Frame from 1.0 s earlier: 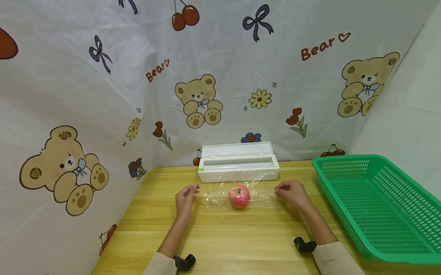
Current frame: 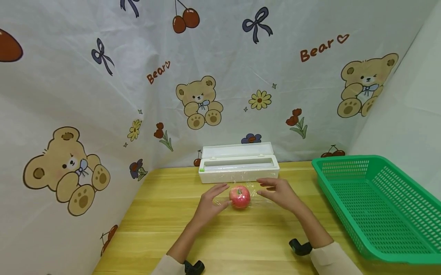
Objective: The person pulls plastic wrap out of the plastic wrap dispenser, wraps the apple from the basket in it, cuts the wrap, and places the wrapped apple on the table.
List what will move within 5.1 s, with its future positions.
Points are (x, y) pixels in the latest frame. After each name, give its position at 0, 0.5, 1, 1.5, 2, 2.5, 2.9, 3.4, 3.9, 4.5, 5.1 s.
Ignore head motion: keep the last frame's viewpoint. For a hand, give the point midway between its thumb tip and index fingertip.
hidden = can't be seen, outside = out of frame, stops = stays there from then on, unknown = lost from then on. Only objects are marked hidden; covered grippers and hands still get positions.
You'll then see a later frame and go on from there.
red apple: (240, 197) (240, 197) (239, 196) (239, 196) (239, 195) (239, 192) (239, 190) (238, 186) stops
clear plastic wrap sheet: (240, 195) (240, 193) (240, 193) (239, 193) (239, 192) (240, 189) (240, 187) stops
left hand: (232, 195) (237, 197) (238, 198) (239, 196) (241, 196) (241, 195) (241, 193) (241, 191) (241, 189) (235, 182) (240, 187)
right hand: (260, 188) (249, 196) (247, 197) (247, 195) (246, 195) (247, 192) (247, 190) (244, 189) stops

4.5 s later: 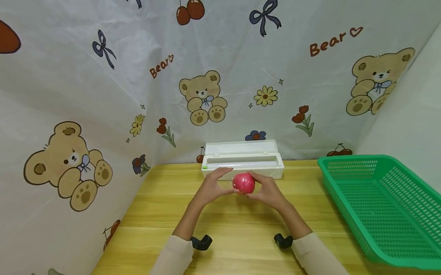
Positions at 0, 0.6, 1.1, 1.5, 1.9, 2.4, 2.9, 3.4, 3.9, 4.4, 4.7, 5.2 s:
left hand: (239, 181) (244, 186) (244, 187) (245, 187) (245, 187) (245, 187) (246, 184) (245, 183) (245, 183) (242, 180) (244, 187) (244, 190)

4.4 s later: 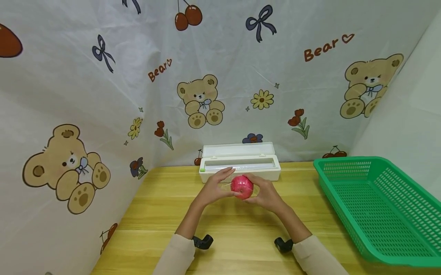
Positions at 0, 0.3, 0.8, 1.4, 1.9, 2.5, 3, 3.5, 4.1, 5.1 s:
left hand: (240, 182) (241, 188) stops

